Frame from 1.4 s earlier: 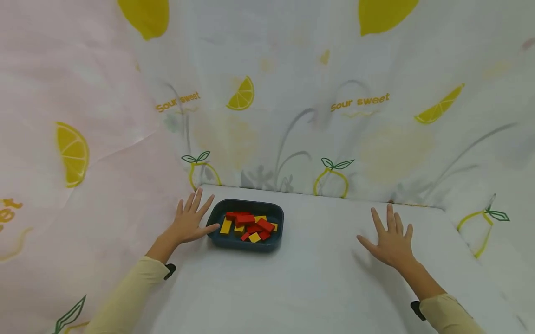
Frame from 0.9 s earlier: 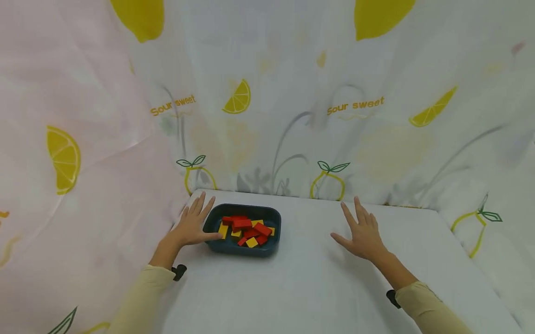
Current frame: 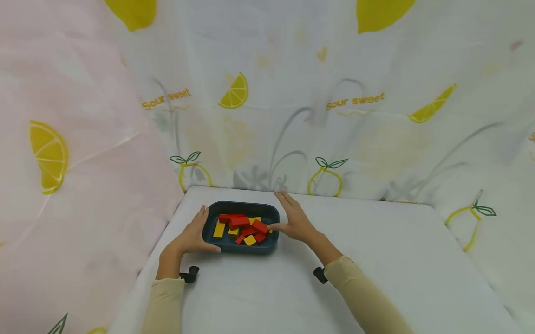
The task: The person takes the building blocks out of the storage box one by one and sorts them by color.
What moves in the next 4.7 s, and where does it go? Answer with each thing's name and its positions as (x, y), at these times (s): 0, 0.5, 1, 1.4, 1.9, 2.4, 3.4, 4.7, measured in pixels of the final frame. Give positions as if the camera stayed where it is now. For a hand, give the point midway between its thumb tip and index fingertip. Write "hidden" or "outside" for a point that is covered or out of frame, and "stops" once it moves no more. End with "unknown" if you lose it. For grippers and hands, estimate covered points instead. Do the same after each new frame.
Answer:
thick red block: (240, 222) (240, 222) (240, 222) (242, 219) (241, 221) (240, 218) (249, 210) (296, 210)
right hand: (267, 210) (241, 212) (236, 216) (237, 220) (237, 223) (236, 223) (247, 212) (294, 214)

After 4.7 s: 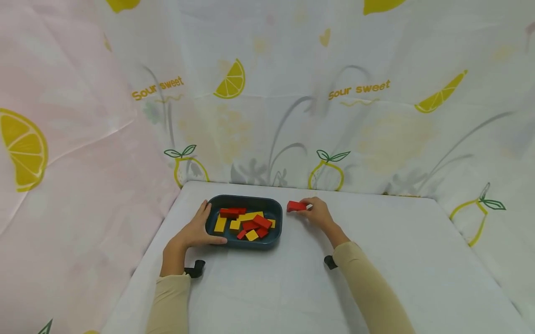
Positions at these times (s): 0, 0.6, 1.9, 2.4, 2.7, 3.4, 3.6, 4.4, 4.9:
thick red block: (297, 206) (293, 211) (289, 209) stops

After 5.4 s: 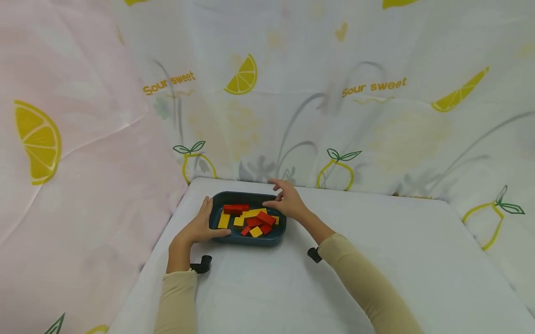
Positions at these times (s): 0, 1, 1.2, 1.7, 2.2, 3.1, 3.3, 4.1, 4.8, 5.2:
red rectangular block: (232, 209) (232, 209) (234, 211) (233, 211) (234, 210) (239, 205) (238, 207) (240, 204) (294, 189) (313, 194)
right hand: (261, 193) (232, 210) (231, 211) (232, 213) (233, 210) (233, 204) (231, 208) (235, 206) (288, 192) (311, 197)

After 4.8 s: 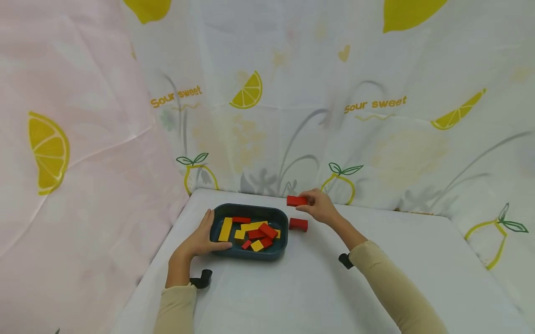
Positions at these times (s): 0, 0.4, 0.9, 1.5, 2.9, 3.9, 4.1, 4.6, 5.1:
red rectangular block: (297, 201) (316, 207) (324, 218) (320, 227) (317, 227) stops
right hand: (290, 204) (313, 210) (322, 221) (318, 230) (315, 230) stops

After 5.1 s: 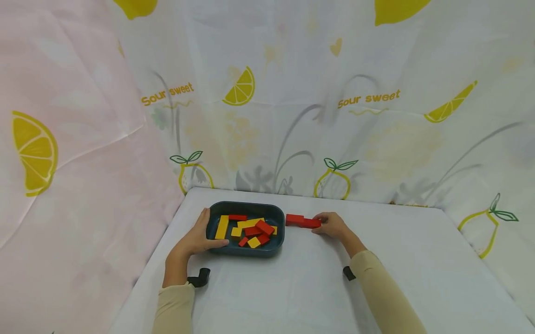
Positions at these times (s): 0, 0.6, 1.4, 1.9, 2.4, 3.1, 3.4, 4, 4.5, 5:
red rectangular block: (265, 227) (265, 227) (265, 227) (265, 227) (265, 227) (263, 226) (261, 225) (263, 224) (261, 223) (267, 216)
right hand: (309, 226) (310, 224) (301, 210) (266, 216) (253, 221) (257, 228) (256, 228) (255, 226) (254, 225) (259, 219)

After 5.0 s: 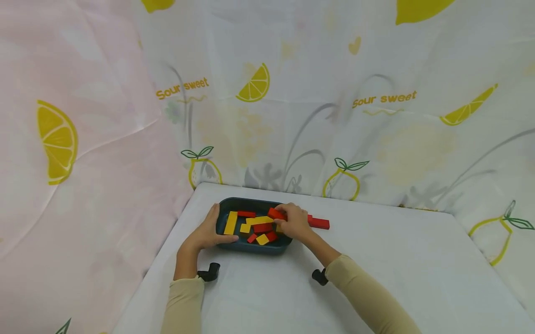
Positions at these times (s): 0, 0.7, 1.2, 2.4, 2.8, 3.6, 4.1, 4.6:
red rectangular block: (277, 214) (272, 223) (274, 227) (333, 223) (344, 223) (341, 223) stops
right hand: (269, 216) (263, 226) (265, 230) (326, 225) (337, 224) (335, 225) stops

